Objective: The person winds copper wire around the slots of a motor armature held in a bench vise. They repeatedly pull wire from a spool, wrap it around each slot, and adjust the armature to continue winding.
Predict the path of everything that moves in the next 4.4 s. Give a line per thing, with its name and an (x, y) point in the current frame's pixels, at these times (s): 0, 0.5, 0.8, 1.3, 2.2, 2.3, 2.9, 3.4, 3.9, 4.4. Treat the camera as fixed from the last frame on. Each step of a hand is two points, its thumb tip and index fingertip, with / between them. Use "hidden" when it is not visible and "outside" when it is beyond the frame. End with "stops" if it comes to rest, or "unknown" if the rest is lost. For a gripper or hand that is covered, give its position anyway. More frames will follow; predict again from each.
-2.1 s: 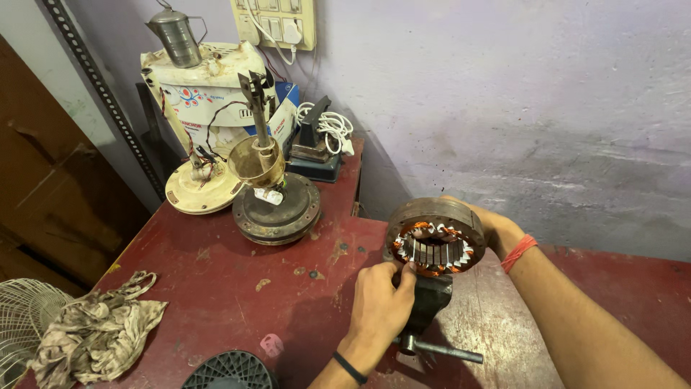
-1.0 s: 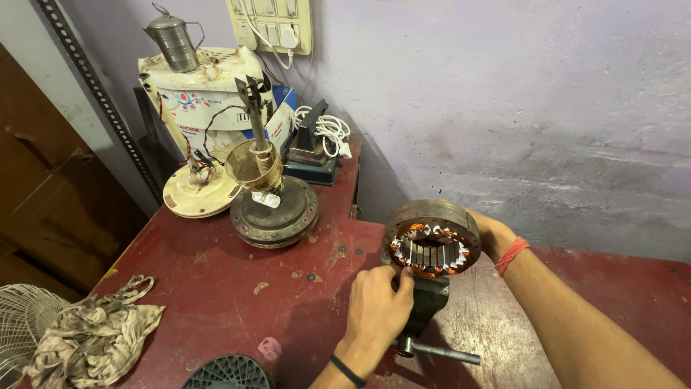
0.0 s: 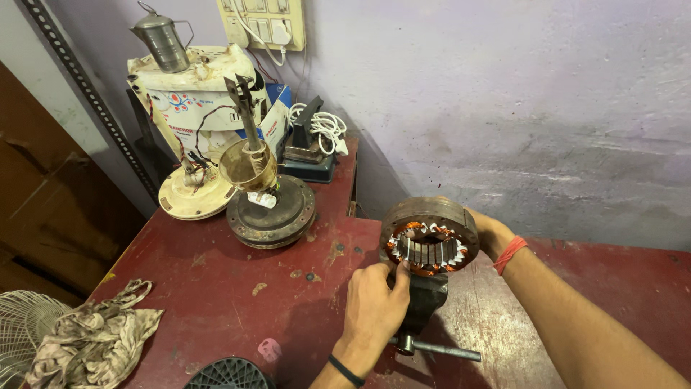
left hand: (404, 262)/(395, 286) (400, 261)/(388, 291) (419, 271)/(393, 275) (412, 259)/(405, 209) (401, 271)/(406, 225) (401, 272)/(405, 224) (397, 272)/(405, 223) (401, 271)/(405, 230) (408, 269)/(409, 228) (404, 270)/(407, 224)
right hand: (439, 209)/(430, 211) (437, 212)/(427, 213) (437, 212)/(427, 209) (437, 273)/(466, 221) (413, 275)/(419, 249) (413, 275)/(421, 248) (410, 275)/(417, 245) (415, 275)/(422, 247) (420, 275)/(430, 245) (421, 272)/(429, 243)

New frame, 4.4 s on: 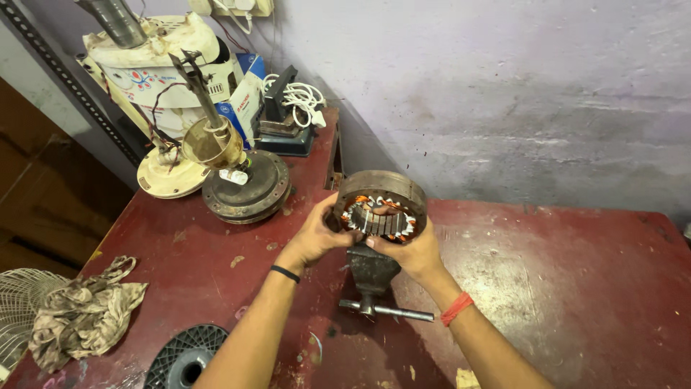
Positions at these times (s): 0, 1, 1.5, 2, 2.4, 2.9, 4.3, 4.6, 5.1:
thin copper winding wire: (365, 224) (357, 238) (359, 313) (352, 316) (365, 275) (363, 238) (365, 228) stops
left hand: (356, 240)/(361, 196) (354, 237)/(361, 206) (359, 241)/(362, 206) (314, 297)/(303, 276) (342, 272)/(328, 269) (353, 247)/(342, 257) (354, 240)/(347, 254) (353, 241)/(346, 258) (359, 245)/(341, 250)
right hand: (370, 242)/(379, 214) (348, 251)/(356, 249) outside (386, 381)/(395, 359) (398, 290)/(400, 276) (411, 246)/(445, 221) (391, 199)/(382, 190) (395, 191)/(388, 187) (380, 205)/(370, 192)

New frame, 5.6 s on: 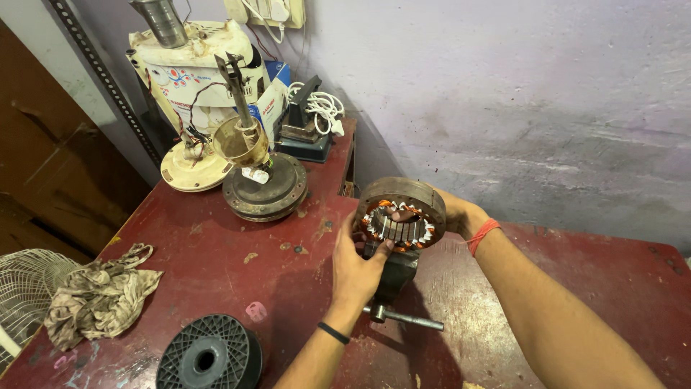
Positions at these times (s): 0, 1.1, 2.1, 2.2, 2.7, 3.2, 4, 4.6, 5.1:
left hand: (391, 245)/(362, 212) (374, 251)/(359, 252) (385, 239)/(382, 204) (384, 240)/(383, 205) (378, 239)/(381, 203) (377, 239)/(378, 204) (380, 240)/(364, 254) (382, 229)/(385, 243) (385, 233)/(388, 245)
right hand: (399, 219)/(387, 197) (403, 212)/(391, 195) (387, 244)/(399, 216) (385, 244)/(397, 215) (386, 242)/(394, 218) (385, 239)/(396, 215) (388, 240)/(396, 218) (394, 243)/(396, 216) (407, 195)/(397, 199)

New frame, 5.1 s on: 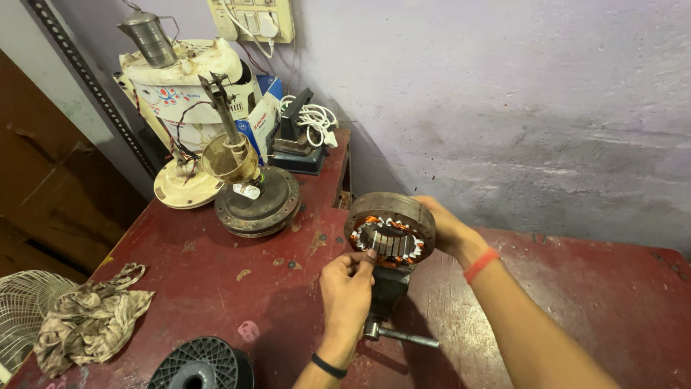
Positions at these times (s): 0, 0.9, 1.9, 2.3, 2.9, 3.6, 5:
thin copper winding wire: (375, 243) (375, 245) (374, 246) (373, 240) (374, 247) (371, 246) (358, 262)
left hand: (373, 251)/(376, 262) (368, 252)/(369, 266) (363, 256)/(357, 268) (380, 256)/(359, 201) (370, 261)/(370, 219) (364, 259)/(367, 219) (367, 256)/(371, 226)
right hand: (397, 210)/(387, 213) (399, 212)/(391, 205) (393, 224)/(387, 208) (404, 196)/(388, 199) (377, 262)/(385, 232) (375, 261)/(387, 234) (349, 268)/(359, 271)

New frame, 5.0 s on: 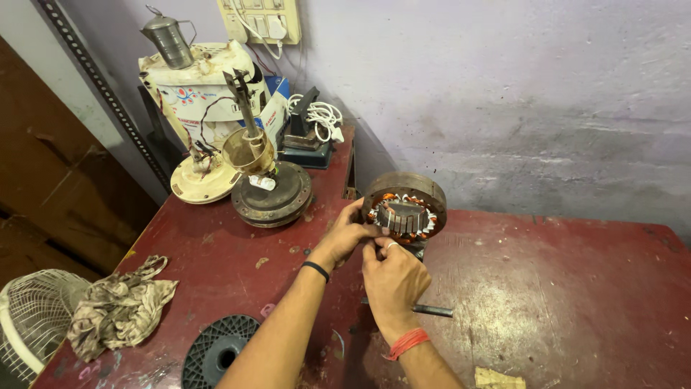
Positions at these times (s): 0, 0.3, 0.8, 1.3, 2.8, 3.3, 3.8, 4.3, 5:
thin copper winding wire: (377, 237) (379, 252) (386, 299) (381, 278) (391, 221) (391, 212) (389, 224) stops
left hand: (385, 232)/(386, 205) (385, 237)/(389, 205) (389, 237)/(386, 201) (378, 300)/(370, 293) (385, 222)/(384, 245) (392, 212)/(393, 228) (394, 228)/(387, 224) (383, 235)/(376, 255) (384, 230)/(377, 250)
right hand: (370, 241)/(378, 245) (377, 266)/(380, 272) (397, 369)/(402, 368) (390, 280)/(385, 260) (462, 227)/(462, 221) (415, 200)/(414, 201) (407, 201)/(401, 196) (400, 215)/(390, 205) (401, 199)/(390, 199)

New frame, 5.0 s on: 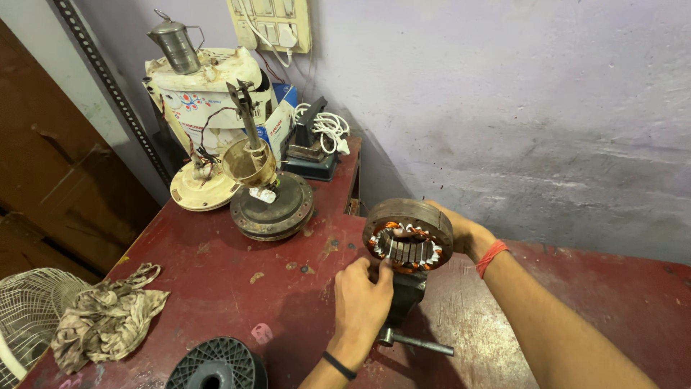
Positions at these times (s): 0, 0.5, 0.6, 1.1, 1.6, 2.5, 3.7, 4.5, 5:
thin copper winding wire: (390, 250) (390, 250) (390, 250) (391, 250) (390, 251) (389, 250) (386, 296) stops
left hand: (386, 260)/(377, 280) (385, 260)/(376, 281) (385, 263)/(375, 285) (386, 257)/(381, 282) (385, 255)/(385, 283) (382, 257)/(385, 283) (391, 256)/(390, 217) stops
right hand: (406, 224)/(394, 221) (419, 206)/(410, 214) (420, 207)/(411, 212) (444, 208)/(426, 207) (397, 269)/(446, 214) (393, 266)/(398, 235) (392, 266)/(400, 235) stops

